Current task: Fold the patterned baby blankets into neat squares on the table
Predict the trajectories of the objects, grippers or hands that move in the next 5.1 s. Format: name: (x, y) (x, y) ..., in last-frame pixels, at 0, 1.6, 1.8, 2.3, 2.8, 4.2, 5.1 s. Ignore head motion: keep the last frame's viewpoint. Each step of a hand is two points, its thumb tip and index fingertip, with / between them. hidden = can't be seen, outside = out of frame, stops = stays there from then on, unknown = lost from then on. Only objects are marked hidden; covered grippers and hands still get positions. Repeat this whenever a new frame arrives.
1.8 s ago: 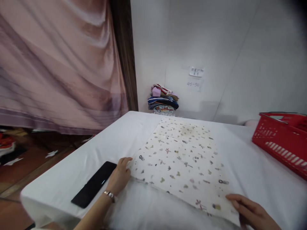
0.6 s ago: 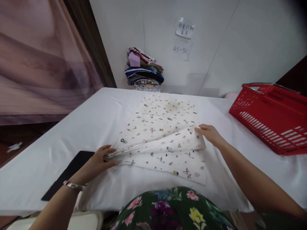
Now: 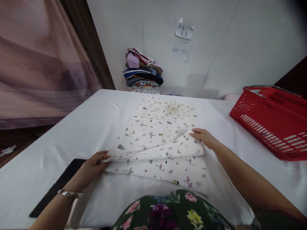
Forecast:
white patterned baby blanket: (161, 138) (168, 144) (170, 143) (169, 146) (164, 144) (165, 137) (169, 125)
left hand: (110, 160)/(110, 159) (102, 159)/(108, 155) (100, 166)/(110, 159) (98, 172)/(109, 162) (96, 173)/(110, 164) (105, 160)/(117, 150) (132, 118)/(131, 114)

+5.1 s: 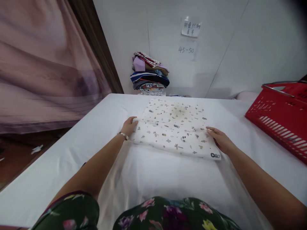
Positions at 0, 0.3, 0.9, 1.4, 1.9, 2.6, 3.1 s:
white patterned baby blanket: (176, 129) (175, 130) (197, 137) (229, 108) (178, 144) (180, 145) (185, 152)
left hand: (139, 122)/(137, 118) (136, 121)/(135, 114) (90, 124)/(76, 106) unknown
right hand: (206, 132)/(206, 128) (210, 134)/(211, 128) (302, 154)/outside unknown

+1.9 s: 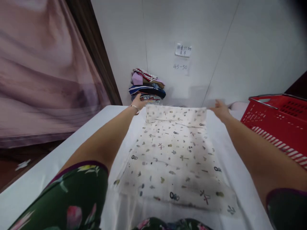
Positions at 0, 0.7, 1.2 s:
white patterned baby blanket: (175, 157) (176, 159) (179, 166)
right hand: (209, 108)/(214, 103) (214, 135)/(216, 137) (203, 139)/(203, 141)

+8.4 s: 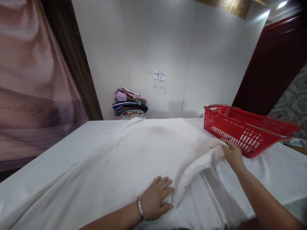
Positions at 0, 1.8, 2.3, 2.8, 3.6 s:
white patterned baby blanket: (141, 166) (147, 161) (156, 165) (156, 168) (148, 158)
left hand: (171, 212)/(176, 193) (194, 201)/(193, 199) (193, 201)/(190, 198) (95, 150)/(94, 153) (115, 147)/(119, 144)

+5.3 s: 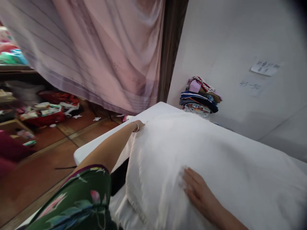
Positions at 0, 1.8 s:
white patterned baby blanket: (206, 166) (198, 164)
black smartphone: (119, 177) (126, 164)
left hand: (146, 125)/(143, 124) (125, 173)/(124, 155)
right hand: (188, 190)/(183, 177) (179, 164)/(175, 161)

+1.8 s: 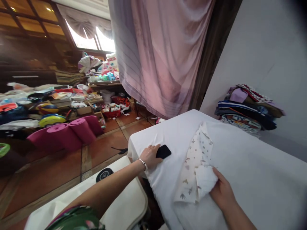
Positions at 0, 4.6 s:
white patterned baby blanket: (235, 176) (250, 209)
black smartphone: (163, 152) (144, 135)
left hand: (161, 159)/(161, 145) (195, 141)/(194, 135)
right hand: (211, 169)/(206, 165) outside

